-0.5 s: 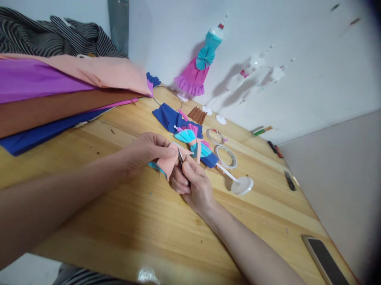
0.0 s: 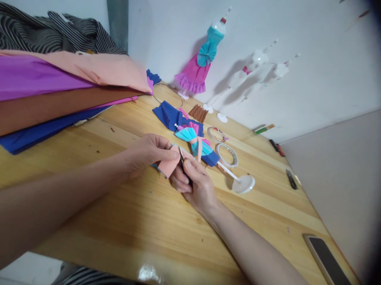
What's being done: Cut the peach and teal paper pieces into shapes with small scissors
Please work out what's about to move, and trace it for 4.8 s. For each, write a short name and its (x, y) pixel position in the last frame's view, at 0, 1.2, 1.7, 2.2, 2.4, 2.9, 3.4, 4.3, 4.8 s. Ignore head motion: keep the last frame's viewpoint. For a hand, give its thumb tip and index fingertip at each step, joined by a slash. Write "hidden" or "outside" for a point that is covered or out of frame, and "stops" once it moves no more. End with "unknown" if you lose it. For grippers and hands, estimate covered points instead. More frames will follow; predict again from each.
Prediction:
small blue-handled scissors: (183, 159) (181, 160) (182, 160) (182, 161) (182, 160) (183, 160) (188, 157) (196, 153) (196, 158)
left hand: (183, 156)/(172, 163) (178, 155)/(173, 162) (178, 155)/(172, 162) (177, 158)/(170, 163) (177, 158)/(168, 163) (176, 158)/(170, 164) (179, 159)/(171, 163) (179, 162)/(171, 167) (178, 164)/(165, 167)
right hand: (184, 159)/(178, 166) (183, 160)/(182, 172) (183, 160)/(182, 172) (183, 161)/(186, 177) (184, 161)/(187, 178) (186, 159)/(185, 172) (189, 152)/(179, 155) (182, 161)/(178, 158) (177, 163)/(178, 160)

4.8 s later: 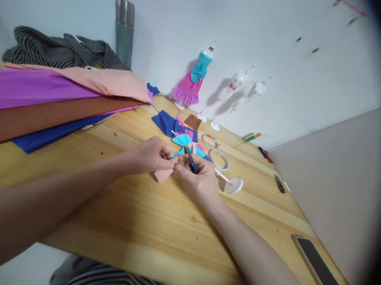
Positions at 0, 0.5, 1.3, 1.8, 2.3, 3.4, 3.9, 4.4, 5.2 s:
small blue-handled scissors: (191, 160) (192, 162) (192, 160) (203, 154) (198, 151) (192, 157) (195, 157) (195, 158) (189, 153)
layered peach and teal paper piece: (167, 169) (170, 167) (169, 167) (174, 162) (170, 162) (170, 163) (172, 162) (172, 159) (168, 144)
left hand: (175, 165)/(163, 167) (167, 167)/(160, 175) (172, 167)/(160, 169) (175, 166)/(166, 167) (170, 164)/(163, 165) (174, 165)/(175, 169) (177, 161)/(175, 166) (180, 165)/(174, 168) (172, 147)/(173, 148)
right hand: (174, 164)/(175, 162) (175, 165)/(175, 164) (177, 164)/(181, 169) (186, 157)/(189, 161) (190, 156)/(185, 153) (177, 165)/(188, 171) (180, 162)/(189, 169) (178, 162)/(182, 170) (189, 159)/(179, 165)

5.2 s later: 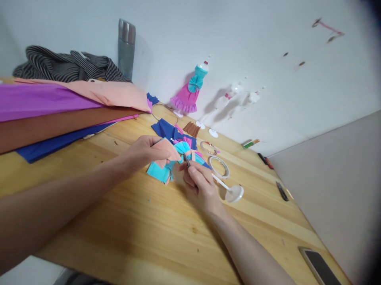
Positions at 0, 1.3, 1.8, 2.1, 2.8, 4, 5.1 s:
small blue-handled scissors: (188, 162) (180, 166) (185, 173) (185, 173) (183, 171) stops
left hand: (171, 155)/(172, 156) (171, 161)/(172, 161) (172, 163)/(173, 164) (170, 161)/(171, 163) (172, 161)/(173, 162) stops
right hand: (187, 167)/(178, 173) (180, 168)/(171, 176) (183, 166)/(174, 180) (183, 165)/(174, 179) (182, 166)/(179, 181) stops

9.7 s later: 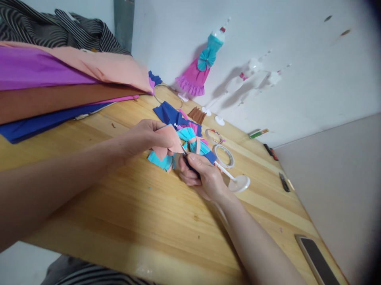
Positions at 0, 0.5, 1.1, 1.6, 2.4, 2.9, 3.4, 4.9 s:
left hand: (173, 146)/(173, 148) (172, 146)/(173, 148) (173, 147)/(174, 150) (174, 148)/(174, 151) (173, 149)/(171, 152) (172, 148)/(170, 152) (171, 148)/(172, 151) (172, 153)/(172, 156)

